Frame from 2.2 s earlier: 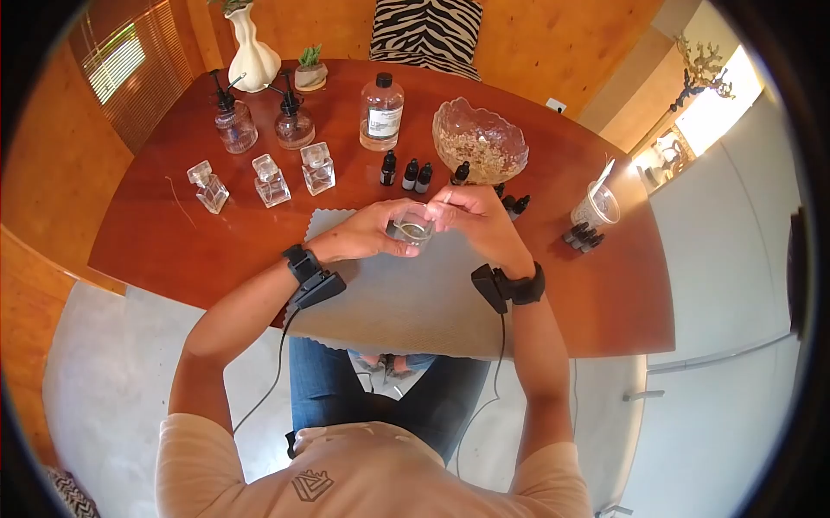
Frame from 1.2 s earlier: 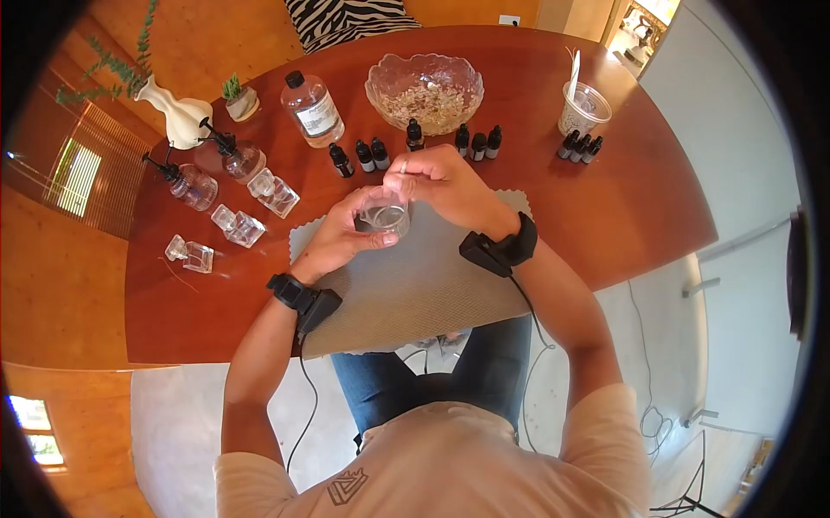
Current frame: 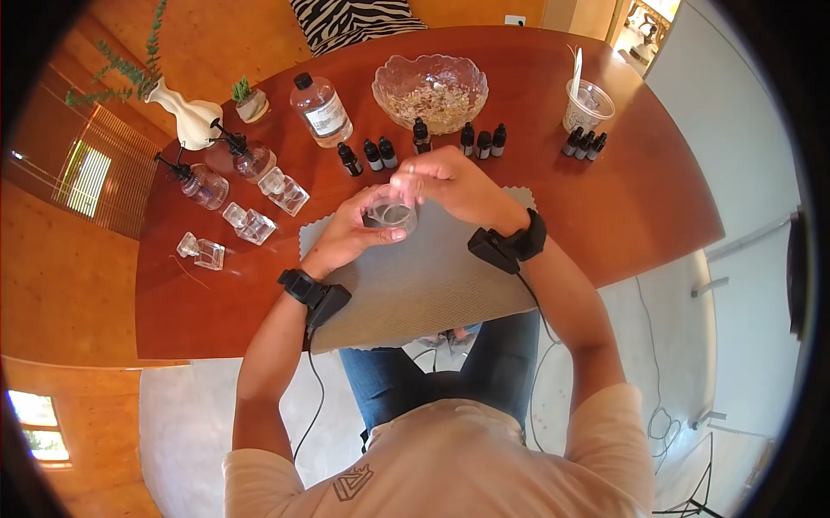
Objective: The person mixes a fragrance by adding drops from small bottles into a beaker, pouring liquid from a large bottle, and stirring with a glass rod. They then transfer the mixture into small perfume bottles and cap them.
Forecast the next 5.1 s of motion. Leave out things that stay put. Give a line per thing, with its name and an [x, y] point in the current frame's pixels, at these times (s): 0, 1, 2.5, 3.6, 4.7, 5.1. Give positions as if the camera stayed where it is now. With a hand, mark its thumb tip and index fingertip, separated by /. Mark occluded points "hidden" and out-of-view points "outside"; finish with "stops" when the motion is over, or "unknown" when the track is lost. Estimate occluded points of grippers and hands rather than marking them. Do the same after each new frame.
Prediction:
glass stirring rod: [407, 181] [411, 178] [390, 191] [394, 191] [390, 193] [394, 199]

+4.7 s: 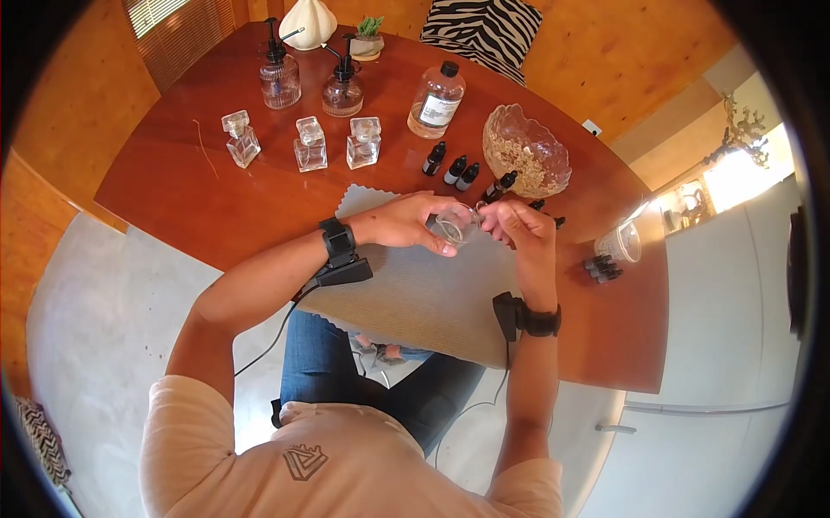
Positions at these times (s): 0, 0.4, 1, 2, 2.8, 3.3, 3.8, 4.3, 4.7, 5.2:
glass stirring rod: [476, 218] [474, 224] [491, 222] [492, 221] [492, 225] [491, 226] [492, 220] [525, 221] [538, 221] [673, 253]
right hand: [497, 211]/[481, 217] [499, 213]/[483, 219] [506, 210]/[489, 218] [501, 209]/[490, 222] [497, 211]/[503, 226] [495, 210]/[499, 225] [498, 209]/[489, 226] [557, 200]/[534, 211] [573, 205]/[546, 212] [693, 251]/[681, 251]

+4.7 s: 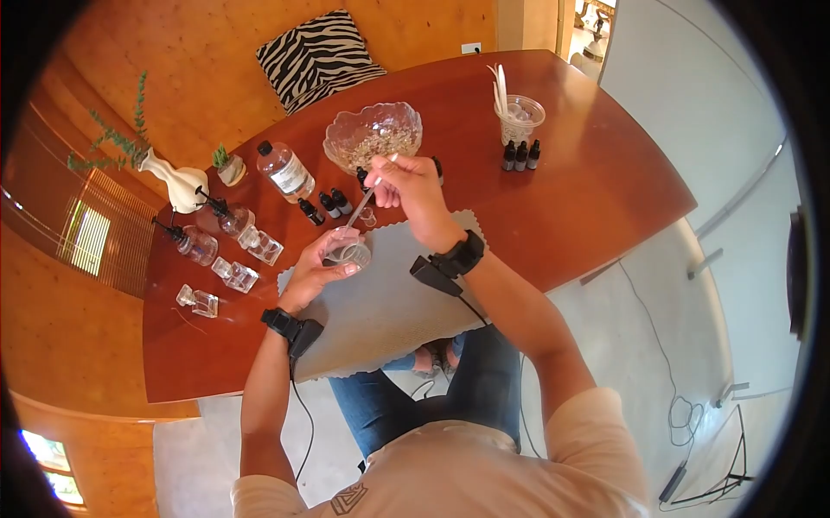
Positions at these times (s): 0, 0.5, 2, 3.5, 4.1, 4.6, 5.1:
glass stirring rod: [367, 196] [544, 79] hidden hidden hidden hidden hidden
clear perfume spray cap with tube: [222, 267] [222, 267] [222, 267] [192, 256] [451, 225] [453, 221] [454, 218]
left hand: [356, 269]/[355, 232] [355, 269]/[355, 233] [328, 274]/[306, 218] [244, 285]/[248, 268] stops
right hand: [378, 157]/[370, 182] [558, 57]/[550, 69] [372, 275]/[373, 274] [192, 273]/[192, 259] [432, 213]/[437, 217] [396, 230]/[393, 206] [504, 119]/[496, 112]

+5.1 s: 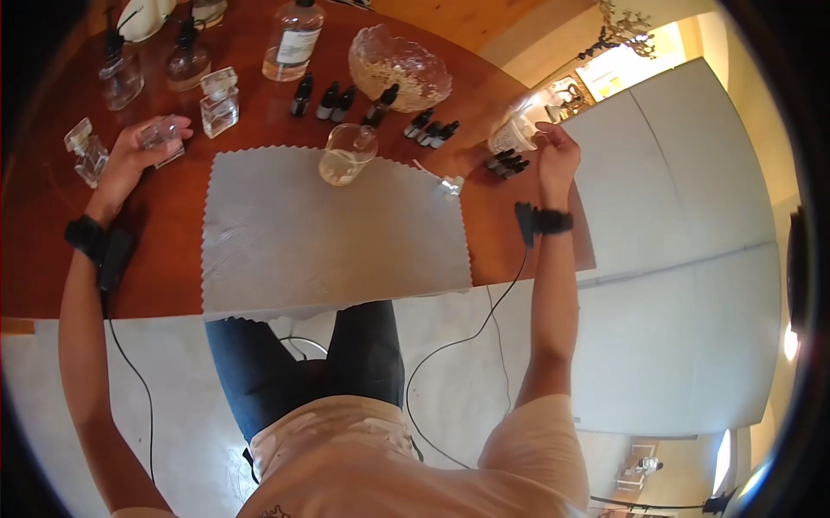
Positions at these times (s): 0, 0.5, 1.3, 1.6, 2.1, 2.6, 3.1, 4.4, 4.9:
small glass beaker: [346, 154] [346, 154] [346, 154] [346, 154] [346, 154] [346, 154] [346, 154] [223, 100] [196, 105]
small clear plastic funnel: hidden hidden [306, 83] [230, 97] [145, 127] [150, 121] stops
right hand: [536, 136]/[531, 126] [522, 122]/[527, 124] [327, 90]/[327, 82] [164, 86]/[180, 86] [146, 124]/[156, 118] [176, 95]/[184, 77] [390, 185]/[383, 134] [203, 132]/[216, 86] [175, 141]/[192, 94]

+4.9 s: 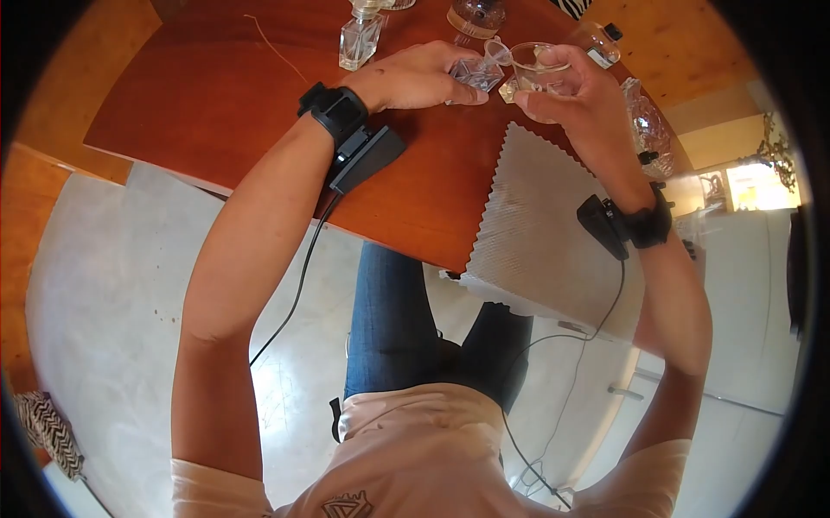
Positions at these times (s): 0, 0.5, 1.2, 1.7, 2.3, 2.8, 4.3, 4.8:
small glass beaker: [541, 73] [540, 68] [539, 64] [536, 62] [535, 59] [534, 57] [614, 206] [616, 203]
right hand: [524, 93]/[538, 59] [531, 92]/[543, 54] [533, 93]/[544, 52] [532, 86]/[543, 56] [533, 84]/[544, 56] [533, 85]/[546, 58] [610, 220]/[629, 178] [643, 225]/[661, 185]

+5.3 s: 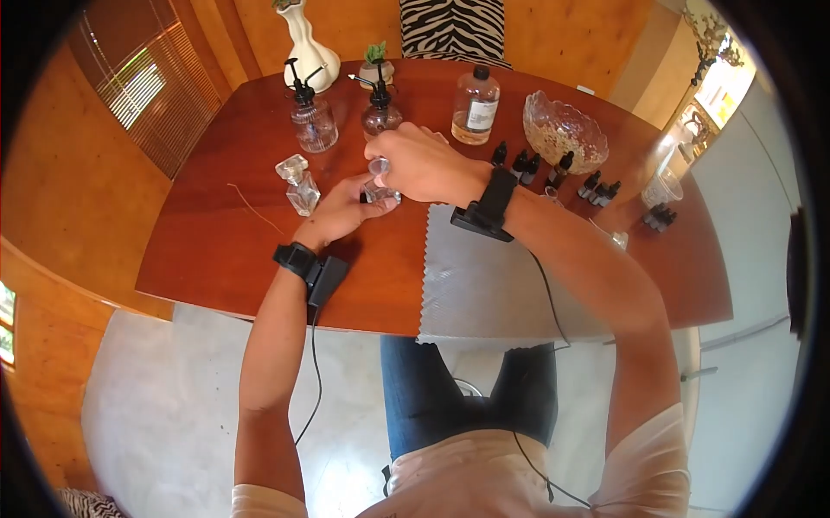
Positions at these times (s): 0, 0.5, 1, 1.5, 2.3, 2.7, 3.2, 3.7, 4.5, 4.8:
clear perfume spray cap with tube: [619, 240] [619, 240] [619, 240] [619, 241] [416, 140] [394, 148] [392, 140] [389, 145] [377, 166] [380, 166]
small clear plastic funnel: [379, 167] [638, 144] [688, 169] hidden hidden hidden hidden hidden hidden hidden
right hand: [383, 176]/[380, 160] [634, 145]/[635, 140] [685, 178]/[685, 175] [619, 254]/[621, 229] [401, 127]/[425, 143] [377, 133]/[400, 151] [371, 131]/[397, 143] [368, 138]/[397, 148] [356, 158]/[374, 147] [369, 162]/[380, 154]

